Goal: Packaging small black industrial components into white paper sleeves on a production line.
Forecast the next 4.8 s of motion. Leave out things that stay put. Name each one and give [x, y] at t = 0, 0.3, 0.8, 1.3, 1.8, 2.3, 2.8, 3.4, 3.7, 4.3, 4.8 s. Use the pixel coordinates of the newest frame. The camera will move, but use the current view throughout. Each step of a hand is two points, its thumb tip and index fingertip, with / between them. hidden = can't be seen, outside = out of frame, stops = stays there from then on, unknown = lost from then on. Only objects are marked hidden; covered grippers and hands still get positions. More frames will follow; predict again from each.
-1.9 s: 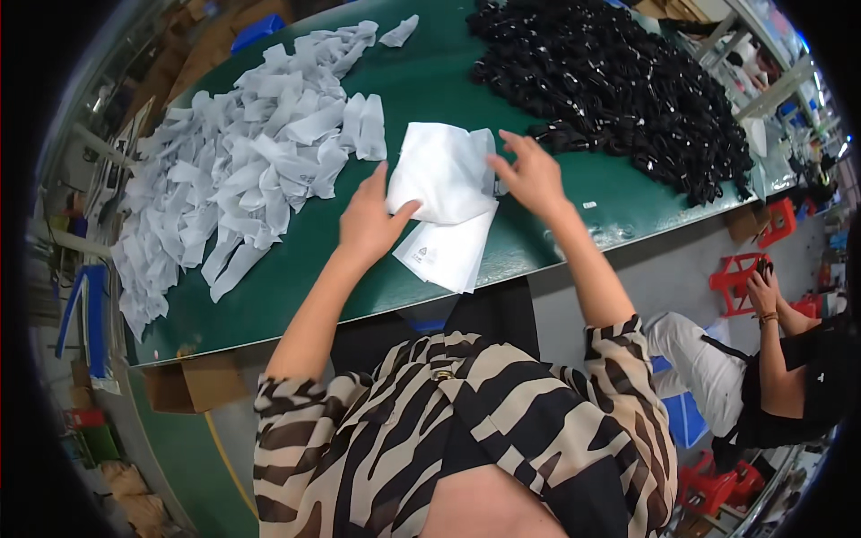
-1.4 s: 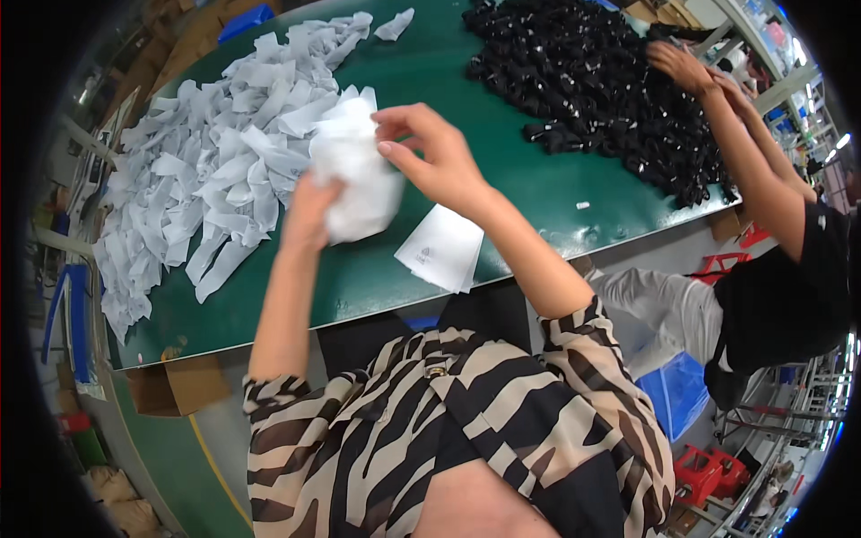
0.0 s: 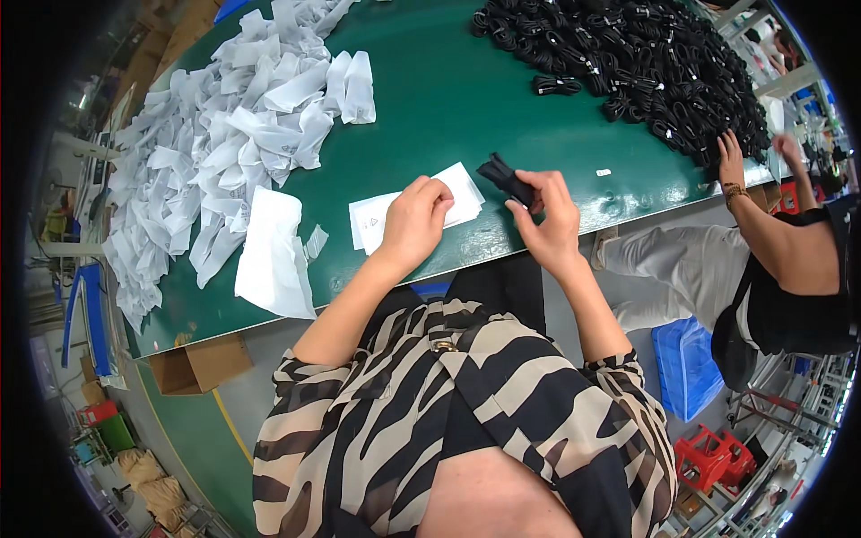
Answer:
coiled black cable: [509, 180] [478, 204] [466, 211] [446, 187] hidden hidden hidden hidden hidden hidden hidden
white sleeve: [397, 213] [400, 211] [415, 202] [427, 201] [301, 83] [309, 98] stops
coiled black cable: [556, 85] [556, 85] [556, 85] [556, 85] [556, 90] [502, 157] [481, 209] [445, 145] hidden hidden hidden
white sleeve: hidden hidden hidden hidden [421, 207] [401, 212] [415, 194] [444, 154] [313, 92] hidden hidden
left hand: [448, 204]/[445, 201] [443, 198]/[439, 197] [443, 206]/[439, 201] [424, 178]/[417, 177] [342, 98]/[337, 89] [456, 201]/[451, 200] [460, 195]/[457, 191] [398, 129]/[409, 128] [318, 103]/[310, 78] [425, 224]/[425, 191] [424, 254]/[422, 197]
right hand: [513, 203]/[521, 175] [499, 221]/[488, 199] [483, 227]/[483, 211] [459, 200]/[457, 176] [554, 98]/[550, 74] [507, 161]/[502, 153] [495, 193]/[494, 197] [541, 202]/[548, 179] [566, 274]/[561, 280] [546, 244]/[540, 243] [569, 259]/[560, 262]

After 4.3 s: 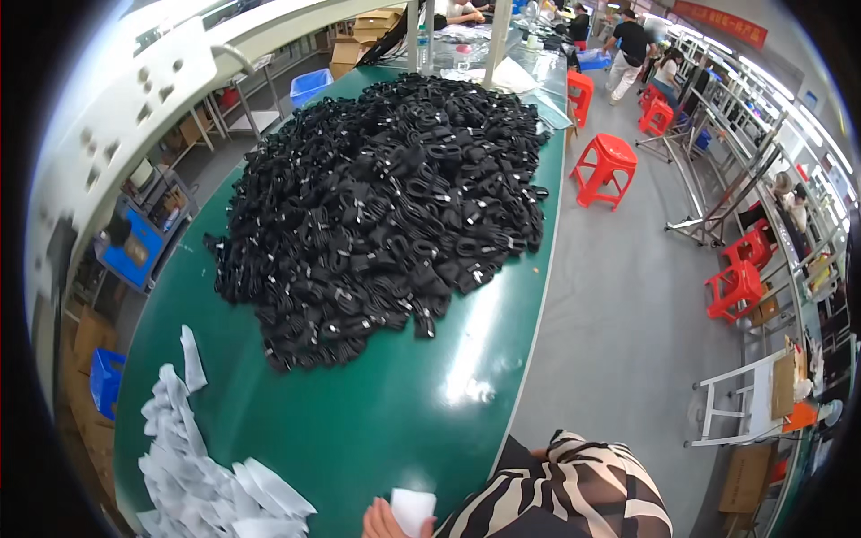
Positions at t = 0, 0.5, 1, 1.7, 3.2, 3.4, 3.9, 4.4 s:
coiled black cable: hidden hidden hidden hidden [452, 457] [455, 460] [460, 478] [378, 513]
white sleeve: [412, 510] [412, 510] [412, 510] [412, 510] [412, 523] [413, 524] [420, 531] [385, 510]
left hand: [410, 516]/[386, 502] [431, 529]/[391, 510] [428, 519]/[408, 500] [438, 507]/[415, 491] [428, 486]/[427, 487] [427, 489]/[425, 491] [444, 496]/[442, 499] [371, 527]/[371, 526]
right hand: [483, 403]/[478, 404] [508, 395]/[504, 400] [538, 234]/[553, 215] [479, 204]/[501, 183] [467, 450]/[450, 446] [465, 450]/[452, 450] [475, 469]/[456, 474] [415, 432]/[401, 432]

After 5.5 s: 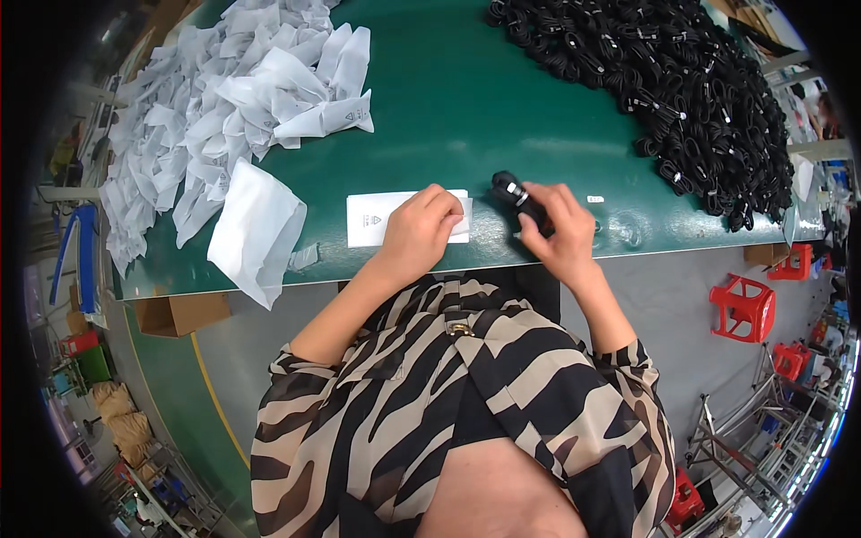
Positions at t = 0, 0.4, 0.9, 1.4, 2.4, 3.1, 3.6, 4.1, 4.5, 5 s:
coiled black cable: [521, 200] [494, 220] [485, 220] hidden hidden hidden hidden hidden hidden hidden
white sleeve: [397, 218] [405, 211] [461, 229] [399, 43] stops
coiled black cable: hidden hidden hidden [652, 149] [503, 234] [477, 206] hidden hidden hidden hidden
white sleeve: hidden hidden [385, 220] [385, 220] [424, 207] [465, 209] [358, 88] stops
coiled black cable: hidden hidden hidden hidden hidden hidden [646, 127] [609, 160] [504, 222] [498, 229]
white sleeve: hidden hidden hidden hidden hidden [412, 220] [412, 220] [400, 220] [407, 217] [413, 196]
left hand: [456, 217]/[453, 215] [454, 213]/[452, 210] [458, 214]/[455, 211] [435, 189]/[430, 168] [464, 226]/[462, 224] [474, 194]/[469, 195] [307, 84]/[302, 72] [463, 218]/[458, 216] [458, 211]/[455, 209] [469, 221]/[468, 218]
right hand: [529, 214]/[529, 186] [512, 232]/[497, 205] [495, 236]/[500, 211] [626, 147]/[641, 149] [509, 226]/[502, 224] [482, 227]/[487, 202] [625, 119]/[634, 105] [604, 167]/[617, 150] [526, 229]/[506, 201] [508, 241]/[501, 222]

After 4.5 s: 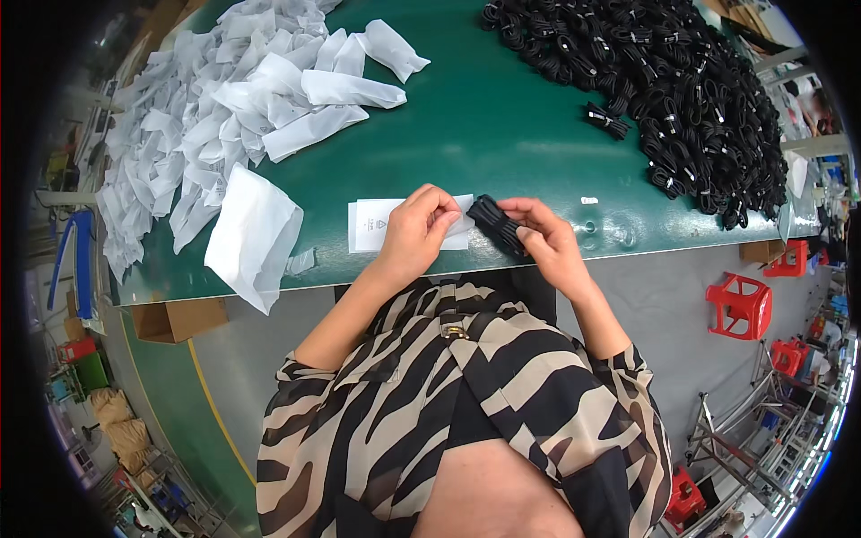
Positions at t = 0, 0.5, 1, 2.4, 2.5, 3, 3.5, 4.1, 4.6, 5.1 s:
white sleeve: [404, 221] [409, 200] [360, 108] [327, 145] [327, 145] [327, 145] hidden hidden hidden hidden
coiled black cable: [605, 120] [605, 120] [609, 122] [499, 235] [489, 226] [309, 86] hidden hidden hidden hidden
white sleeve: hidden [375, 233] [375, 233] [416, 213] [416, 210] [317, 89] hidden hidden hidden hidden
pile of filled white sleeves: [209, 118] [209, 118] [209, 118] [209, 118] [209, 118] [209, 118] [202, 106] [194, 108] [196, 109] [209, 127]
left hand: [454, 214]/[451, 212] [465, 225]/[463, 221] [326, 87]/[326, 72] [470, 233]/[465, 230] [468, 228]/[463, 225] [282, 62]/[280, 50] [321, 146]/[345, 115] [240, 145]/[252, 132] [221, 145]/[236, 121] [229, 143]/[243, 119]
right hand: [521, 232]/[501, 204] [503, 244]/[496, 225] [611, 132]/[620, 112] [491, 246]/[502, 227] [486, 243]/[500, 225] [505, 195]/[507, 178] [361, 94]/[374, 49] [240, 129]/[246, 77] [326, 8]/outside outside

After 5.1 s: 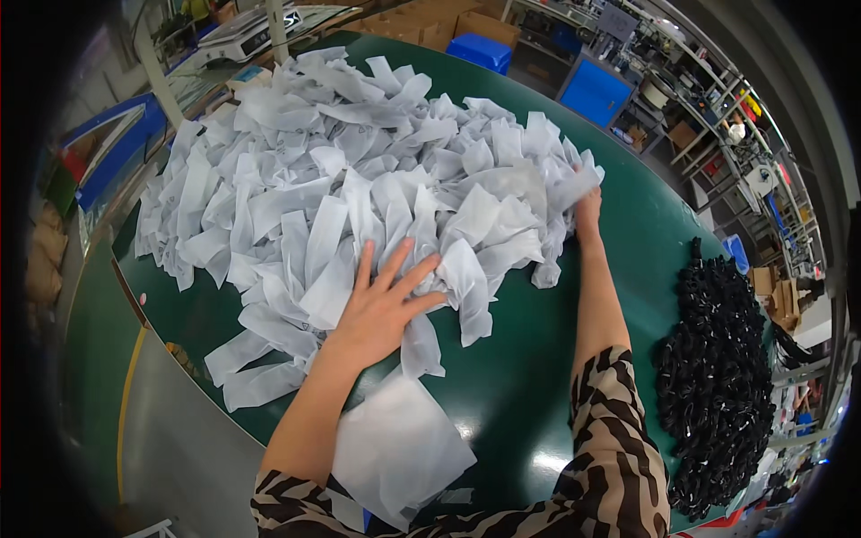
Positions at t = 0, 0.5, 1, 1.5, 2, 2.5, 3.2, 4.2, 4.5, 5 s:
large translucent plastic bag: [400, 449] [400, 449] [385, 445] [489, 471] [561, 513] [589, 520] [590, 512] [586, 534] hidden hidden
pile of filled white sleeves: [357, 195] [357, 201] [345, 214] [366, 176] stops
filled white sleeve: [581, 179] [603, 196] stops
stack of white sleeves: hidden hidden [353, 466] [471, 513] outside outside outside outside outside outside
left hand: [407, 303]/[445, 297] [416, 308]/[455, 293] [312, 349]/[294, 304] [459, 435]/[436, 404] [528, 464]/[525, 445] [569, 496]/[571, 469] [576, 475]/[580, 460] [588, 475]/[604, 469] unknown
right hand: [589, 187]/[589, 175] [608, 232]/[611, 222] [454, 421]/[467, 403] [521, 464]/[523, 459] [583, 503]/[578, 494] [570, 505]/[581, 481] [576, 489]/[584, 467] [560, 506]/[560, 490] [595, 473]/[606, 445] [553, 491]/[548, 477]

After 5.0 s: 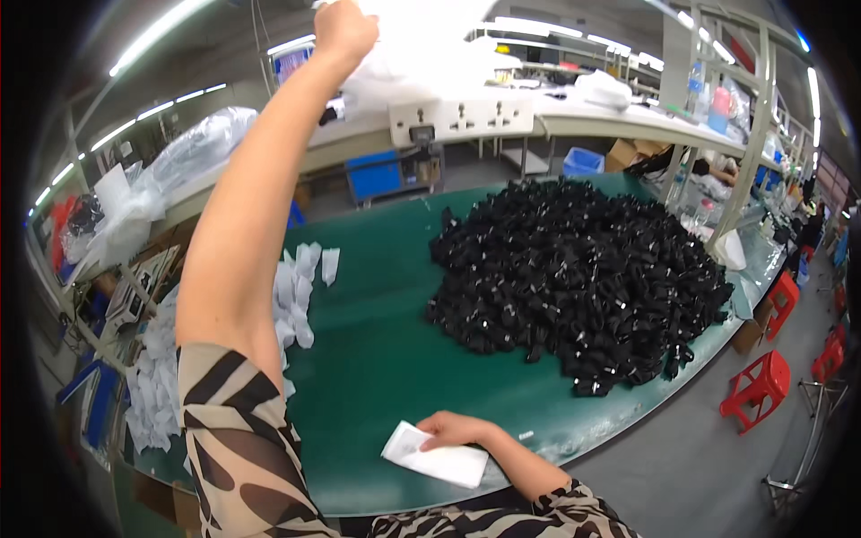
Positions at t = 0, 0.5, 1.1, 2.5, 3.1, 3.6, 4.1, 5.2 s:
stack of white sleeves: [435, 455] [442, 431] [390, 459] [366, 459] stops
coiled black cable: hidden hidden hidden [451, 449] [453, 459] [365, 381] [328, 356] hidden
white sleeve: hidden hidden hidden [384, 458] [389, 448] [364, 409] [330, 385] [307, 383]
coiled black cable: hidden hidden hidden [473, 355] [473, 355] [476, 351] [502, 365] [460, 436]
left hand: [359, 18]/[367, 10] [370, 259]/[388, 225] [372, 455]/[365, 431] [418, 455]/[416, 454] [424, 460]/[423, 459] [348, 392]/[353, 393] [310, 362]/[317, 357] [423, 457]/[421, 454]
right hand: [423, 450]/[417, 444] [438, 426]/[429, 419] [464, 357]/[470, 346] [456, 457]/[453, 438] [447, 467]/[452, 454] [482, 356]/[482, 342] [505, 369]/[510, 351] [465, 443]/[465, 426]

